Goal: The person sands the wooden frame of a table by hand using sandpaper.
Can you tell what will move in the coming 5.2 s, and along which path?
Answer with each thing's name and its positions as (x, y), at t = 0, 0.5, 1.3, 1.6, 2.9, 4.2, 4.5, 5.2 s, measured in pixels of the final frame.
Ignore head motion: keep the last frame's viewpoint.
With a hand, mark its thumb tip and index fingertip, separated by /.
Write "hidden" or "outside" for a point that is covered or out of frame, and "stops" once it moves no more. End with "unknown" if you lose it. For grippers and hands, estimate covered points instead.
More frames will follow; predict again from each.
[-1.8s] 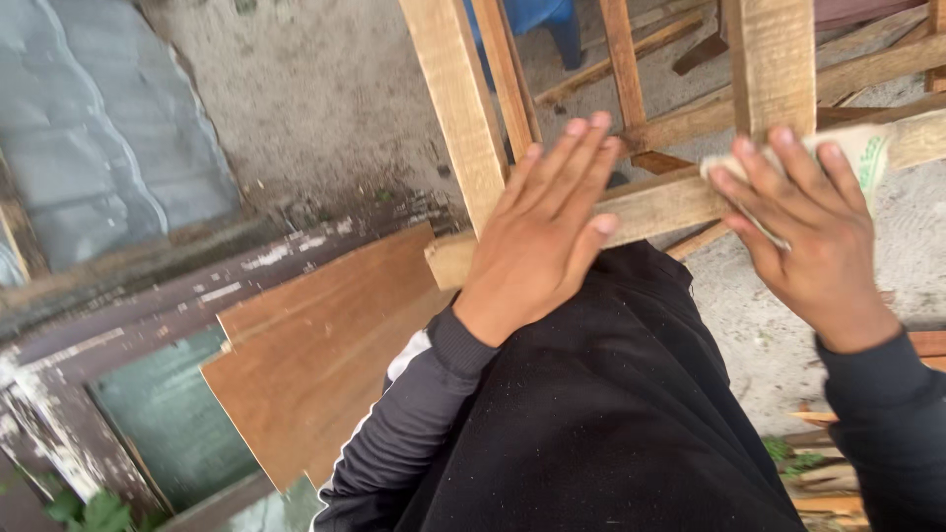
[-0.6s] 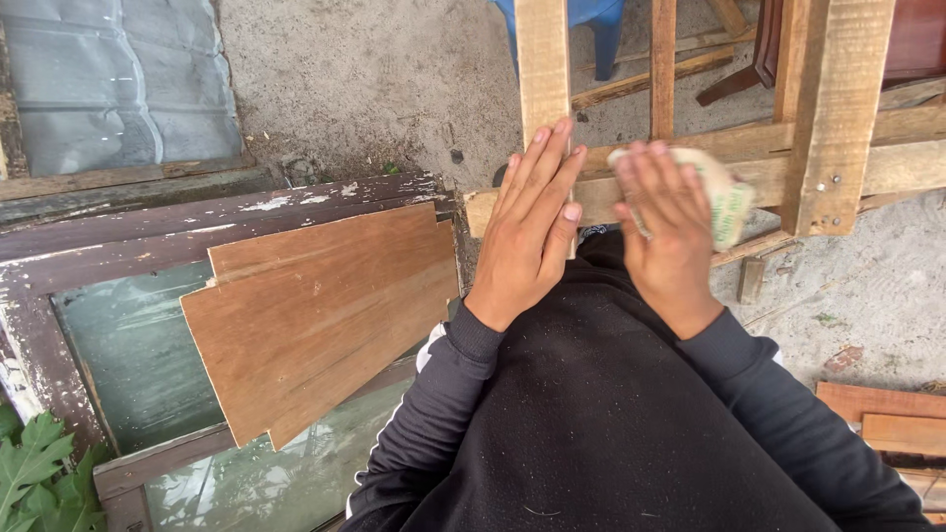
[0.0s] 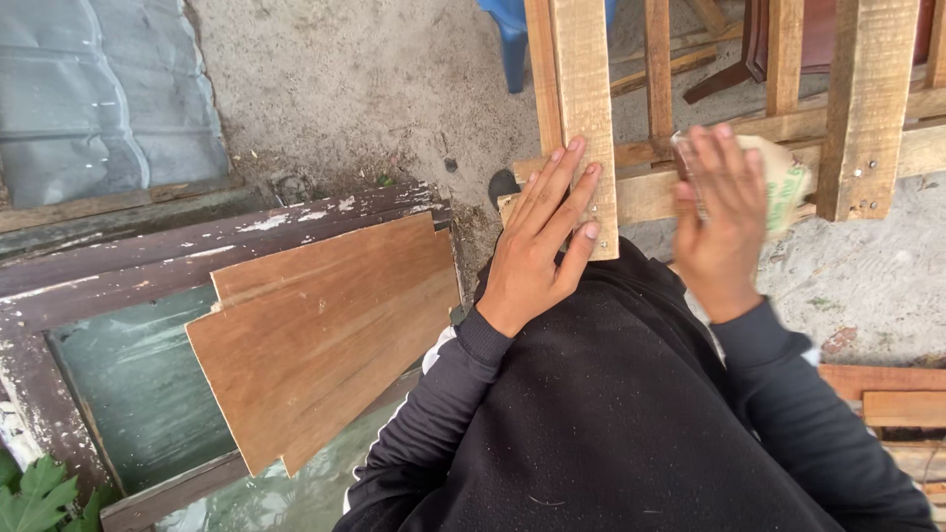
folded sandpaper with green print: (751, 180) (699, 176) (683, 151) (692, 152) (628, 139) (524, 68) (503, 72) (465, 61)
left hand: (592, 223)/(597, 164) (578, 224)/(577, 161) (566, 208)/(581, 160) (564, 212)/(584, 167) (602, 89)/(660, 44) outside outside outside/(556, 22)
right hand: (668, 175)/(667, 130) (648, 173)/(643, 134) (617, 214)/(610, 159) (620, 208)/(605, 159) (554, 173)/(557, 131) (483, 15)/outside (472, 33)/(499, 31) (424, 18)/(444, 25)

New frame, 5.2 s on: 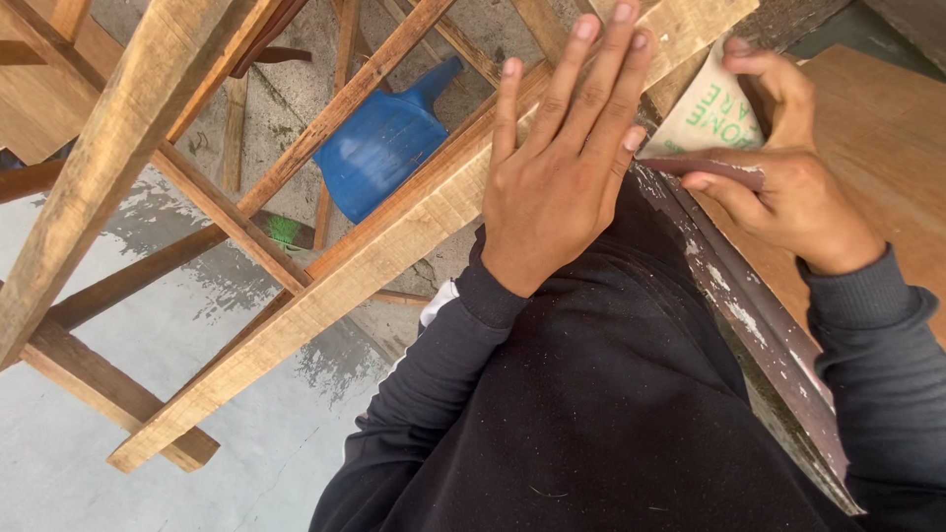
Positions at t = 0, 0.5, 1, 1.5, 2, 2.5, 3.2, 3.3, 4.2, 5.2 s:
folded sandpaper with green print: (707, 126) (702, 91) (701, 126) (692, 109) (699, 116) (703, 124) (714, 124) (692, 102) (708, 152) (700, 118)
left hand: (638, 121)/(641, 40) (650, 142)/(680, 56) (642, 132)/(704, 55) (661, 134)/(701, 52) (671, 137)/(703, 56) (659, 141)/(701, 54) (663, 139)/(703, 61) (660, 140)/(695, 65) (657, 148)/(694, 69) (673, 149)/(695, 70)
right hand: (673, 187)/(674, 163) (654, 153)/(664, 126) (672, 195)/(674, 162) (655, 182)/(662, 157) (661, 195)/(667, 167) (671, 202)/(670, 175) (688, 194)/(685, 168) (670, 168)/(671, 144) (690, 219)/(686, 186) (680, 188)/(681, 166)

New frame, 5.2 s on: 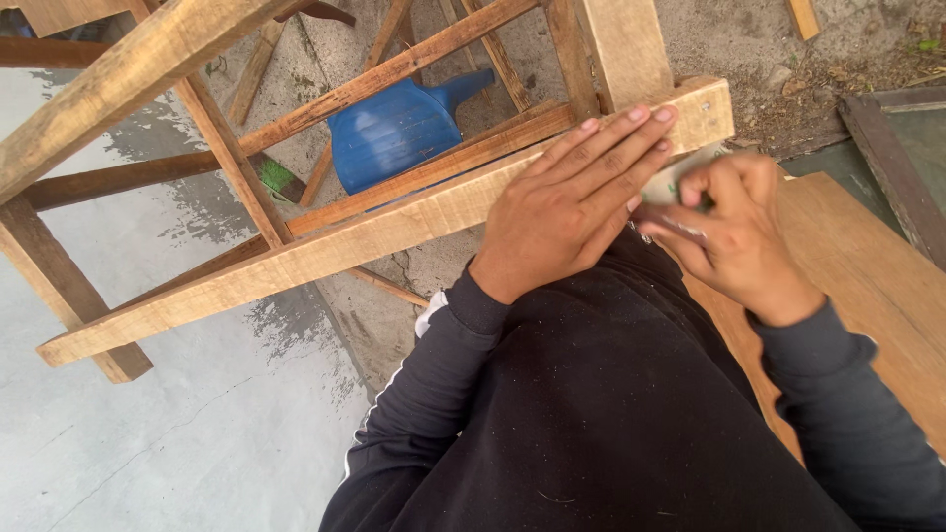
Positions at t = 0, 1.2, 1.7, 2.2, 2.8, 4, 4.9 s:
folded sandpaper with green print: (674, 186) (669, 181) (665, 165) (664, 190) (700, 168) (677, 188) (744, 133)
left hand: (640, 200)/(671, 141) (566, 177)/(575, 118) (594, 193)/(617, 129) (590, 192)/(616, 133) (595, 199)/(627, 145) (595, 199)/(627, 150) (551, 182)/(558, 133)
right hand: (642, 240)/(649, 222) (621, 245)/(615, 216) (598, 218)/(606, 199) (618, 253)/(618, 227) (672, 207)/(669, 192) (641, 254)/(633, 226) (709, 155)/(712, 93)

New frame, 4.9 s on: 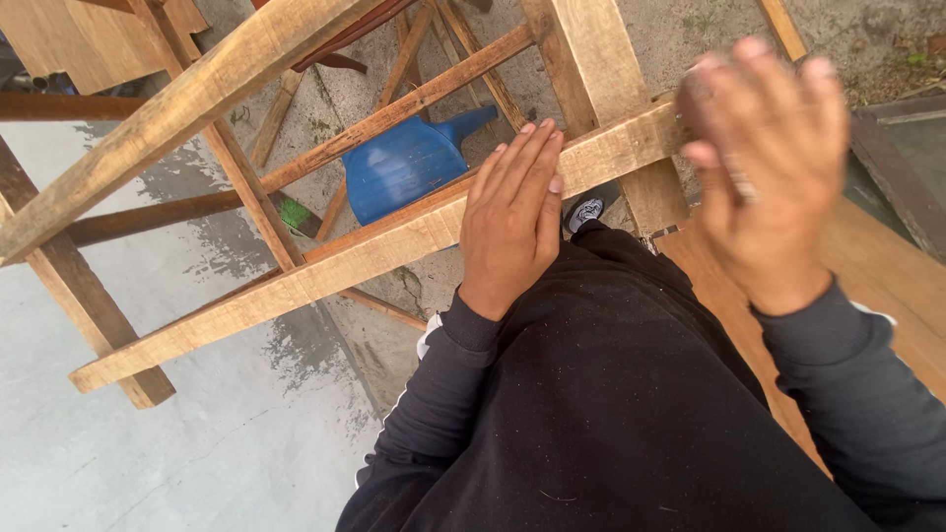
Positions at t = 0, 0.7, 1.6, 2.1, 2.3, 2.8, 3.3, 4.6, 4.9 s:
folded sandpaper with green print: (724, 115) (742, 72) (733, 61) (613, 129) (694, 80) (628, 91) (618, 110) (499, 146) (476, 162)
left hand: (552, 176)/(556, 130) (568, 162)/(562, 124) (540, 168)/(533, 138) (530, 160)/(524, 132) (530, 147)/(523, 128) (533, 138)/(522, 125) (418, 197)/(418, 178) (345, 205)/(346, 190) (348, 205)/(346, 195)
right hand: (695, 137)/(692, 84) (643, 129)/(652, 64) (655, 115)/(656, 59) (570, 185)/(574, 122) (616, 135)/(627, 61) (584, 168)/(573, 103) (555, 173)/(549, 112) (487, 222)/(450, 169) (472, 230)/(430, 186)

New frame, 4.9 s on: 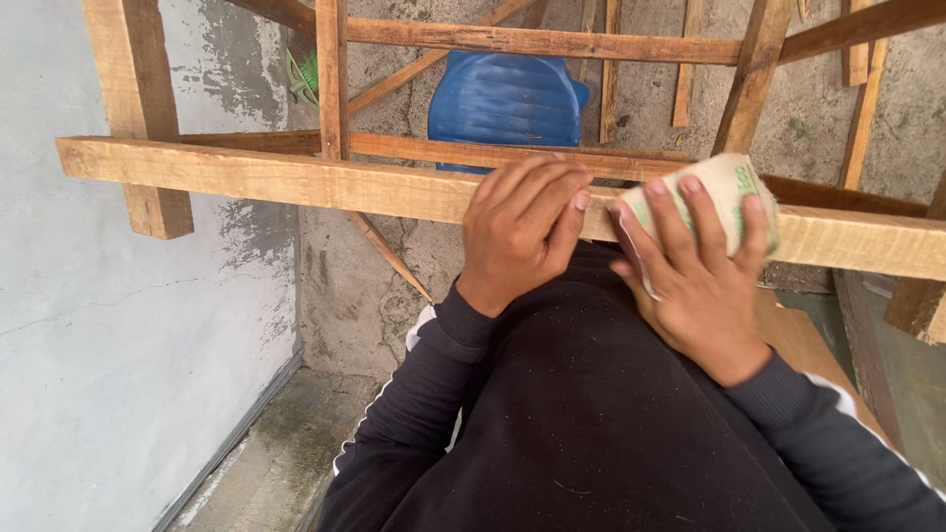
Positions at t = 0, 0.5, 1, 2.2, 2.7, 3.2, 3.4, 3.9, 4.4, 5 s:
folded sandpaper with green print: (695, 214) (721, 214) (689, 215) (633, 225) (586, 205) (589, 202) (595, 198) (590, 207) (597, 205) (572, 209)
left hand: (584, 192)/(584, 177) (586, 190)/(586, 178) (529, 168)/(530, 159) (529, 167)/(529, 168) (549, 202)/(537, 186) (523, 207)/(532, 180) (543, 232)/(542, 181) (508, 215)/(507, 171) (495, 153)/(499, 146) (493, 150)/(496, 143)
right hand: (623, 267)/(629, 206) (629, 259)/(637, 198) (597, 260)/(613, 200) (582, 316)/(561, 210) (578, 235)/(561, 165) (533, 251)/(570, 121) (580, 257)/(554, 136) (562, 242)/(573, 155) (577, 283)/(565, 152) (530, 273)/(530, 153)

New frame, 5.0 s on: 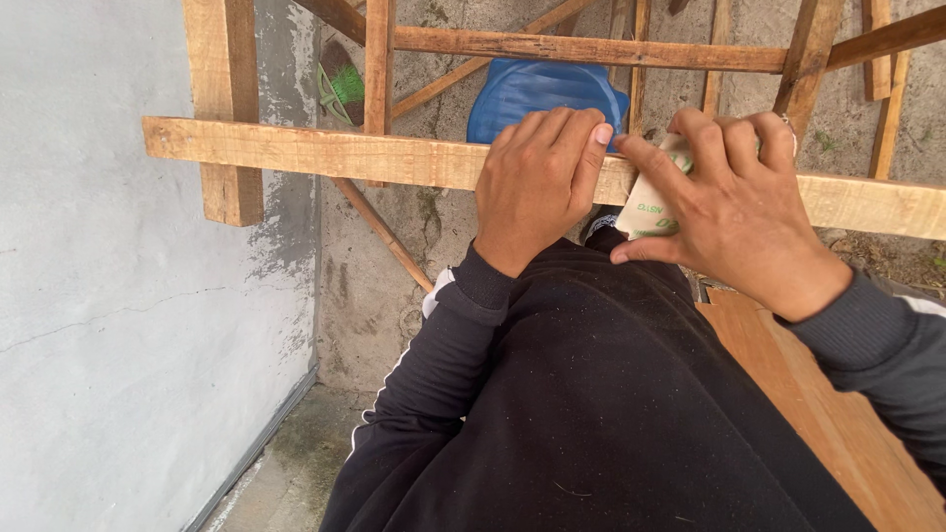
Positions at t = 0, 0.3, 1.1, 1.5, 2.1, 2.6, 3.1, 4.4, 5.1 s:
folded sandpaper with green print: (673, 192) (651, 188) (600, 190) (552, 188) (522, 192) hidden hidden (576, 187) (560, 184)
left hand: (603, 130)/(598, 127) (592, 132)/(590, 125) (544, 124)/(544, 123) (520, 114)/(537, 111) (477, 107)/(509, 104) (523, 119)/(534, 110) (510, 126)/(522, 114) (479, 120)/(508, 113) (505, 144)/(526, 130)
right hand: (618, 260)/(633, 136) (626, 216)/(646, 149) (584, 225)/(600, 166) (522, 212)/(545, 156) (501, 212)/(523, 160) (522, 205)/(548, 175) (501, 174)/(529, 174) (507, 215)/(521, 150) (528, 211)/(545, 154)

